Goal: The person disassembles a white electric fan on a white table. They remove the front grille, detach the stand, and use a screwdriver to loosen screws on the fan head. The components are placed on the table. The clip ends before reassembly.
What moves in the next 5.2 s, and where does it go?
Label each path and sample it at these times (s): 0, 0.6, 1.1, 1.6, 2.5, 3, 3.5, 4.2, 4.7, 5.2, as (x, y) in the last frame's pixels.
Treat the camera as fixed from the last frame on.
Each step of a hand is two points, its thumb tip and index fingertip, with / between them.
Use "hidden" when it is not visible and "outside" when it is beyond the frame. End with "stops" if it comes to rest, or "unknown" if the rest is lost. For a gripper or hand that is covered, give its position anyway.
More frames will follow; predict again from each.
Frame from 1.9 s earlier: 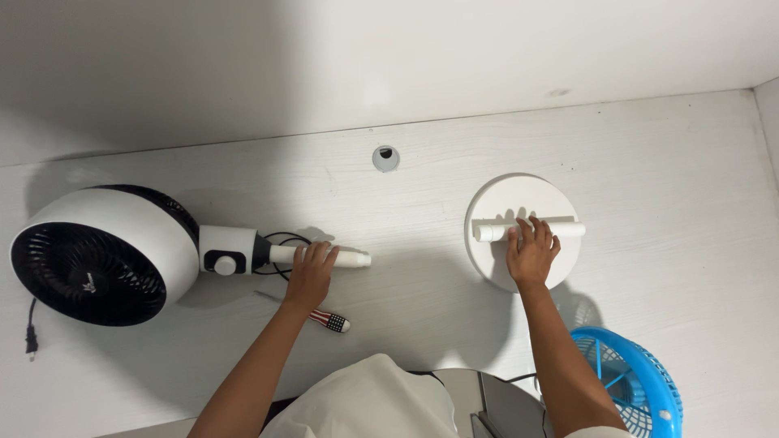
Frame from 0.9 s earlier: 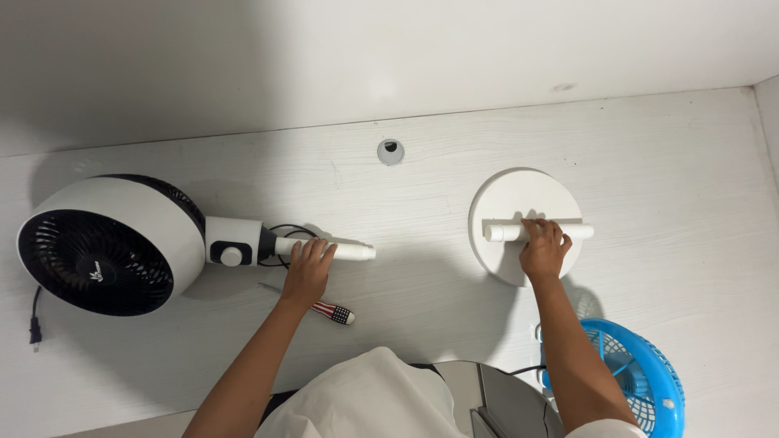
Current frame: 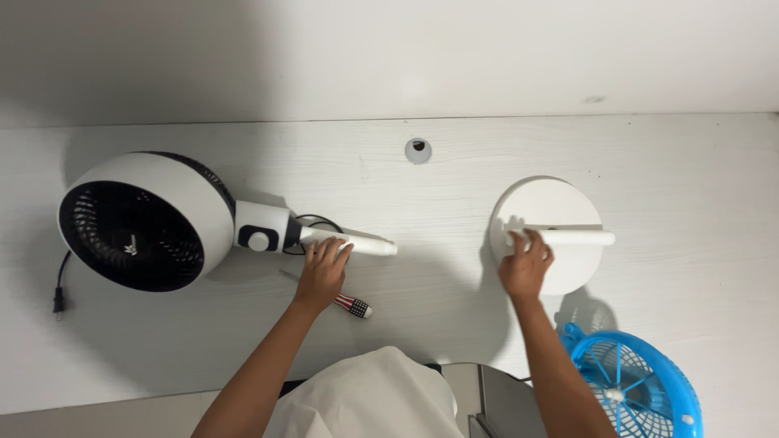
white and black fan head: (156, 221) (158, 208) (140, 207) (165, 211) stops
flag-pattern screwdriver: (342, 302) (330, 290) (304, 308) (300, 305) (291, 309) (290, 310) (278, 303) (282, 302) (283, 306) (291, 308)
white stand tube: (348, 242) (327, 241) stops
left hand: (341, 263)/(349, 246) (275, 242)/(292, 210) (273, 237)/(290, 197) (293, 256)/(318, 215) stops
right hand: (514, 259)/(512, 232) (348, 311)/(347, 286) (333, 304)/(314, 313) (329, 302)/(311, 308) (323, 308)/(303, 314) (321, 308)/(300, 316) (305, 302)/(291, 306) (308, 300)/(291, 300) (299, 286)/(291, 303) (304, 292)/(304, 298)

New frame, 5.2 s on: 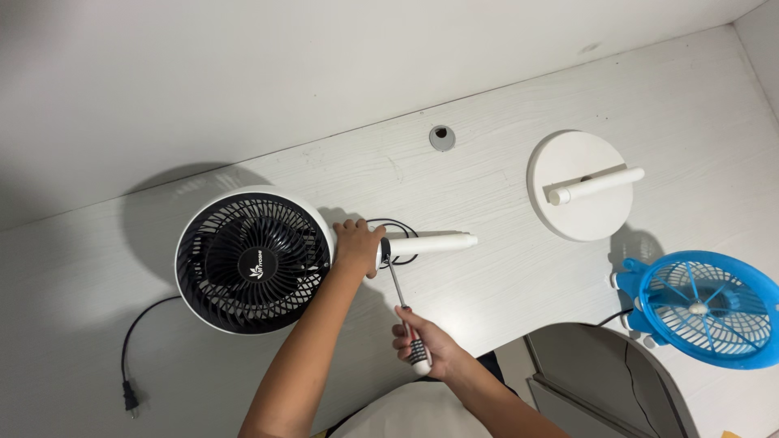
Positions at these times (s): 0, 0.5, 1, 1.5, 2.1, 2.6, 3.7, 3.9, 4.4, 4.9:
white and black fan head: (260, 259) (259, 262) (260, 261) (254, 264) (253, 266) (253, 266) (235, 258) (235, 259) (242, 258) (233, 256)
flag-pattern screwdriver: (409, 321) (408, 318) (403, 320) (400, 325) (414, 319) (419, 309) (431, 297) stops
white stand tube: (433, 243) (433, 243) (433, 243) (433, 243) (433, 243) (433, 243) (436, 254) (451, 254) (453, 272) (466, 287)
left hand: (367, 275)/(379, 233) (368, 275)/(378, 235) (366, 275)/(378, 235) (364, 276)/(378, 235) (366, 278)/(377, 236) (369, 281)/(376, 236) (361, 287)/(371, 237) (359, 284)/(368, 237) (360, 278)/(368, 233) (397, 287)/(405, 254)
right hand: (400, 306)/(402, 312) (401, 304)/(401, 306) (401, 310)/(392, 308) (401, 311)/(388, 308) (412, 318)/(403, 310) (415, 317)/(403, 303) (423, 266)/(427, 247) (441, 268)/(448, 248) (440, 287)/(450, 267) (454, 301)/(455, 275)

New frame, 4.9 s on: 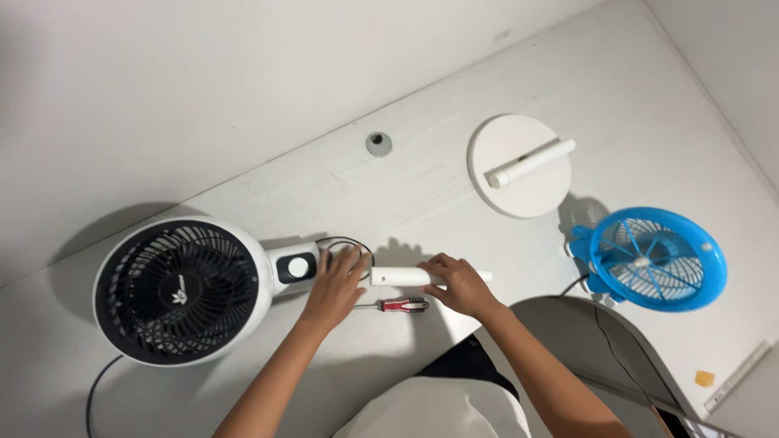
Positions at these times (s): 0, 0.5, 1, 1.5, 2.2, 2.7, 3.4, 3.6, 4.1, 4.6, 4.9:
white stand tube: (428, 277) (438, 268) (476, 187) (516, 144) (523, 151) (518, 142) (465, 123) (459, 130) (455, 131) (456, 122) (456, 122)
white stand tube: (532, 163) (532, 163) (532, 163) (535, 160) (538, 162) (535, 167) (498, 149) (479, 144) (468, 147) (467, 136) (467, 136)
left hand: (366, 289)/(367, 256) (413, 288)/(411, 265) (457, 215)/(445, 200) (496, 168)/(484, 156) (506, 171)/(496, 160) (498, 174)/(494, 157) (454, 159)/(445, 144) (448, 166)/(439, 149) (448, 172)/(438, 151) (434, 190)/(422, 166) (409, 213)/(406, 187)
right hand: (422, 293)/(420, 267) (436, 283)/(433, 259) (504, 218)/(505, 210) (522, 172)/(528, 181) (523, 174)/(529, 183) (520, 174)/(531, 185) (490, 163)/(501, 159) (469, 161)/(483, 153) (459, 164)/(472, 155) (459, 190)/(471, 175) (426, 219)/(438, 202)

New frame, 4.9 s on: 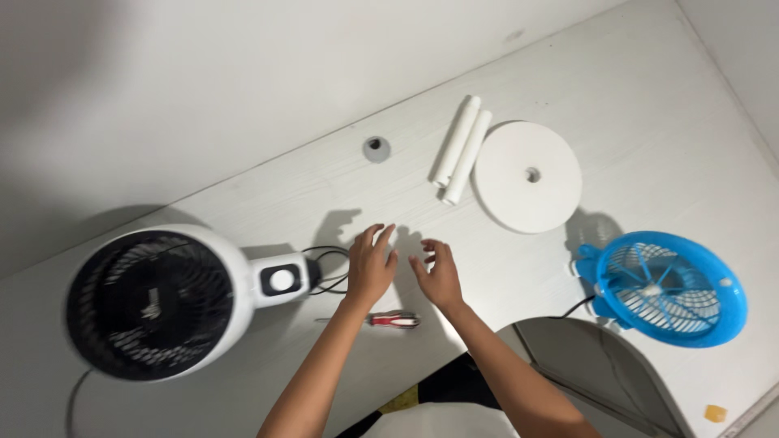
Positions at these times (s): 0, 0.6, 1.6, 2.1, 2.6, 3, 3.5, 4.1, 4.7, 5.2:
white and black fan head: (168, 301) (171, 288) (205, 279) (214, 281) (223, 256) (249, 254) (297, 262) (295, 267) stops
flag-pattern screwdriver: (379, 319) (336, 349) (316, 359) (316, 359) (316, 359) (316, 359) (316, 359) (316, 359) (356, 335) (367, 354)
left hand: (393, 251)/(390, 224) (190, 277)/(172, 256) (95, 308)/(124, 290) (126, 304)/(123, 290) (193, 252)/(166, 232) (249, 225)/(232, 199) (361, 253)/(359, 236) (296, 300)/(264, 248) (284, 332)/(248, 284) (294, 334)/(254, 287)
right hand: (410, 257)/(424, 240) (347, 330)/(353, 311) (288, 314)/(311, 266) (317, 302)/(334, 294) (320, 304)/(323, 316) (271, 353)/(300, 335) (229, 346)/(225, 353) (225, 365)/(232, 347) (380, 346)/(387, 327) (375, 350)/(387, 339)

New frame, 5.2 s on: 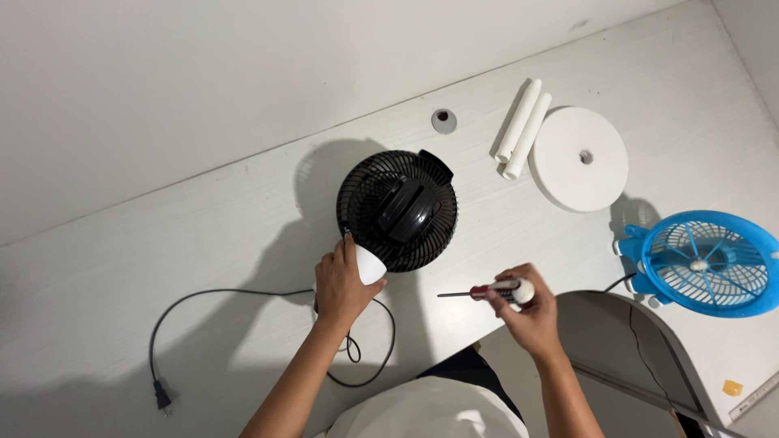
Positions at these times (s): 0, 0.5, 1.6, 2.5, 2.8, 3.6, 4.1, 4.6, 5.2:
white and black fan head: (393, 215) (402, 213) stops
flag-pattern screwdriver: (489, 292) (454, 274) (443, 253) (438, 256) (438, 258) (435, 272) (441, 268) stops
left hand: (384, 284)/(347, 237) (393, 283)/(356, 238) (395, 283)/(356, 239) (402, 272)/(369, 235) (426, 266)/(432, 255) (435, 272)/(431, 257) (436, 275)/(434, 259) (435, 271)/(427, 262) (430, 275)/(434, 263)
right hand: (485, 293)/(495, 283) (444, 276)/(456, 260) (416, 246)/(439, 248) (448, 279)/(434, 279) (421, 262)/(428, 238) (447, 284)/(415, 280) (444, 283)/(433, 264) (429, 283)/(438, 250) (424, 282)/(435, 268)

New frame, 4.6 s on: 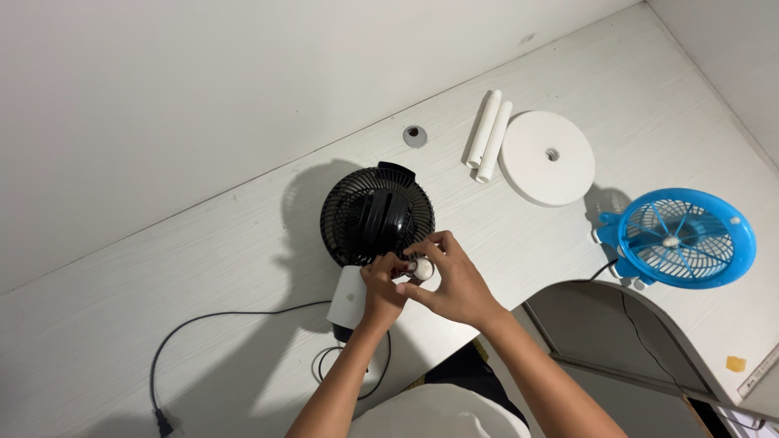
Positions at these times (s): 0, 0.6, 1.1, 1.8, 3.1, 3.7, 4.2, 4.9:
left hand: (417, 277)/(408, 270) (412, 281)/(414, 269) (416, 266)/(404, 266) (421, 277)/(411, 268) (412, 269)/(403, 255) (411, 271)/(402, 258) (410, 271)/(406, 260) (409, 266)/(403, 254)
right hand: (407, 287)/(412, 255) (403, 286)/(411, 272) (405, 283)/(415, 249) (419, 287)/(414, 257) (411, 274)/(402, 240) (407, 271)/(401, 244) (402, 275)/(401, 248) (406, 269)/(404, 239)

